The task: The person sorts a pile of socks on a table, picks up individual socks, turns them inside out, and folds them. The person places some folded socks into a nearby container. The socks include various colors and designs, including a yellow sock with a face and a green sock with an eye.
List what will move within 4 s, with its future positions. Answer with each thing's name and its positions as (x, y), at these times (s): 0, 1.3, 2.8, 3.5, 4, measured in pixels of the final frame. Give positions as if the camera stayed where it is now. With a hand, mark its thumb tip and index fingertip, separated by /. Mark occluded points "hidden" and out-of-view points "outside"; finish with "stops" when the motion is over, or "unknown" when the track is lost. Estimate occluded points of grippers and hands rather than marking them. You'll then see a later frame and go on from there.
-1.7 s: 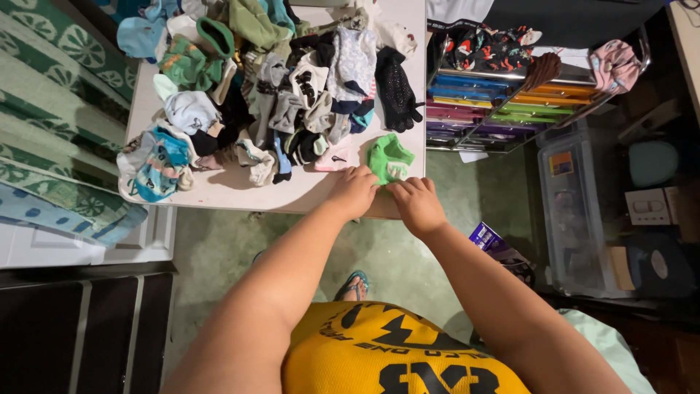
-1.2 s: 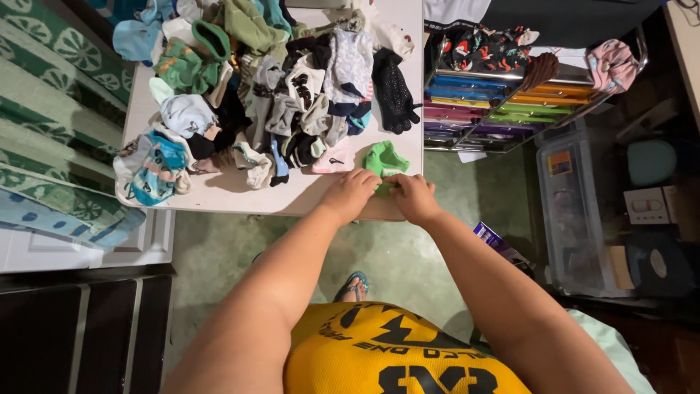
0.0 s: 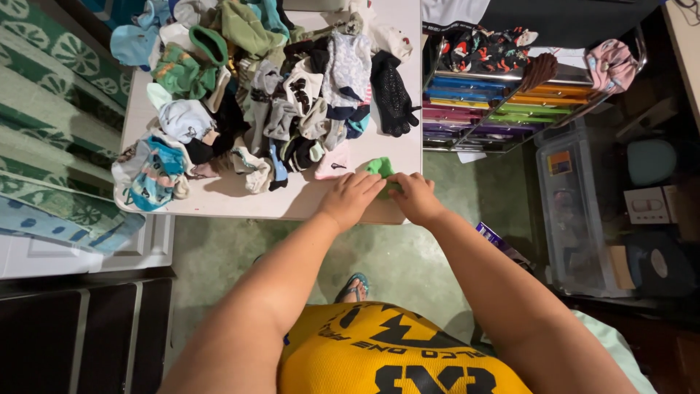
bright green socks: (382, 173) (386, 185) (384, 159) (390, 153) (388, 160)
left hand: (373, 191)/(381, 184) (374, 183)/(372, 188) (389, 157)/(380, 162) (374, 149)/(377, 135) (375, 153)/(382, 141)
right hand: (388, 191)/(390, 181) (391, 179)/(390, 177) (395, 179)/(389, 165) (418, 166)/(425, 156) (403, 168)/(415, 171)

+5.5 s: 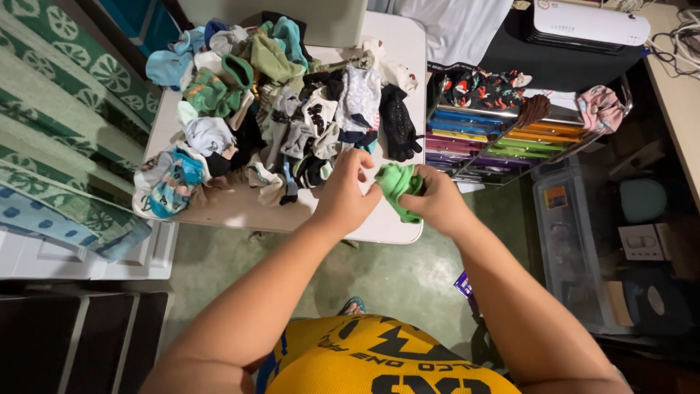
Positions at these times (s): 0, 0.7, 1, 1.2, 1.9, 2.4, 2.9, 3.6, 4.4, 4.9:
bright green socks: (398, 187) (393, 180) (390, 180) (394, 183) (377, 186) (382, 168) (380, 166) (388, 173) (386, 170) (381, 175)
left hand: (373, 186)/(367, 168) (372, 171)/(374, 171) (360, 173)/(364, 173) (371, 184)/(374, 183) (374, 185)/(375, 163) (364, 161)/(363, 153) (371, 159)/(360, 149) (377, 175)/(373, 157) (379, 178)/(379, 161) (371, 185)/(375, 177)
right hand: (399, 200)/(404, 187) (395, 201)/(401, 177) (389, 196)/(396, 168) (390, 197)/(395, 169) (400, 194)/(398, 186) (422, 165)/(422, 163) (408, 188)/(406, 188) (401, 179)/(401, 162) (404, 179)/(408, 175) (400, 177)/(399, 172)

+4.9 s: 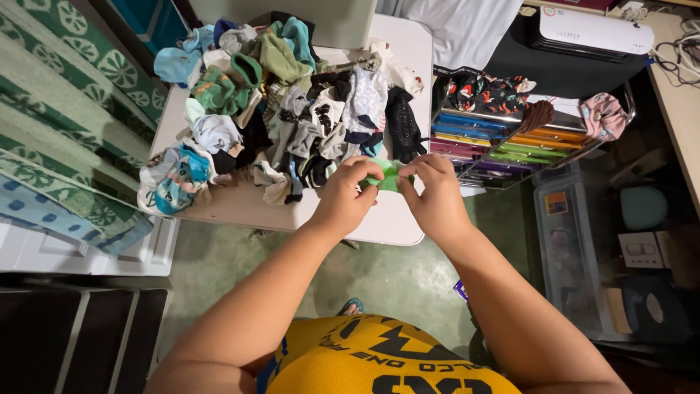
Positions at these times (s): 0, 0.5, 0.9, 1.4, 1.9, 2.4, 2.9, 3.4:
bright green socks: (385, 176) (380, 182) (379, 182) (382, 184) (378, 175) (380, 167) (372, 151) (356, 118)
left hand: (374, 186)/(379, 179) (374, 191)/(380, 177) (373, 187)/(379, 172) (372, 186)/(377, 174) (362, 182)/(357, 172) (367, 165)/(362, 148) (371, 153)/(345, 143) (354, 115)/(329, 109)
right hand: (404, 179)/(403, 174) (386, 187)/(385, 180) (396, 180)/(395, 181) (406, 185)/(402, 183) (409, 174)/(413, 155) (400, 171)/(398, 155) (389, 162)/(392, 146) (363, 138)/(374, 119)

